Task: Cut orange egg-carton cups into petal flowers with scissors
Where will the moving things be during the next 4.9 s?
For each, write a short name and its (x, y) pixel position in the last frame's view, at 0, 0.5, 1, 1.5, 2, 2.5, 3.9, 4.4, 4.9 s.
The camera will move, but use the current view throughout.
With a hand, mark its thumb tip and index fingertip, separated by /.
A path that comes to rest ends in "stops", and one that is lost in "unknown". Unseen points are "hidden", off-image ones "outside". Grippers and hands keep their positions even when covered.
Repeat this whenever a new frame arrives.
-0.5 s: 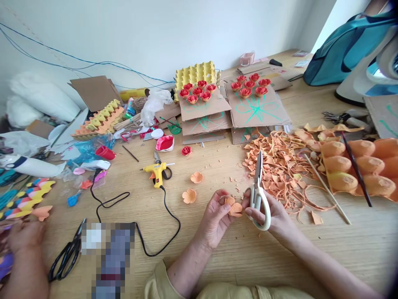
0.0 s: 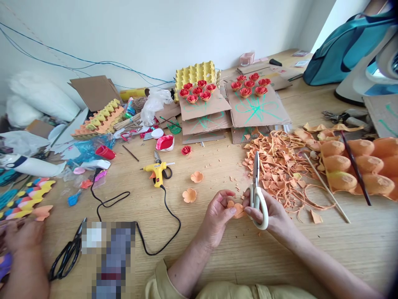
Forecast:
white-handled scissors: (256, 189) (255, 191) (249, 208) (247, 211) (248, 212) (250, 209) (253, 200) (254, 198) (258, 191)
orange egg-carton petal cup: (235, 208) (234, 206) (225, 201) (220, 199) (221, 199) (222, 200) (226, 204) (228, 202) (237, 207)
left hand: (238, 208)/(233, 196) (241, 210)/(234, 197) (228, 201)/(221, 187) (227, 201)/(220, 184) (228, 202)/(221, 184) (228, 203)/(221, 183) (233, 209)/(223, 184) (231, 207)/(225, 188) (238, 216)/(240, 219)
right hand: (246, 207)/(245, 199) (244, 209)/(244, 199) (247, 223)/(252, 217) (249, 224)/(256, 222) (250, 225)/(257, 223) (251, 219)/(256, 220) (252, 209)/(255, 213) (250, 210)/(253, 210) (249, 210)/(248, 202)

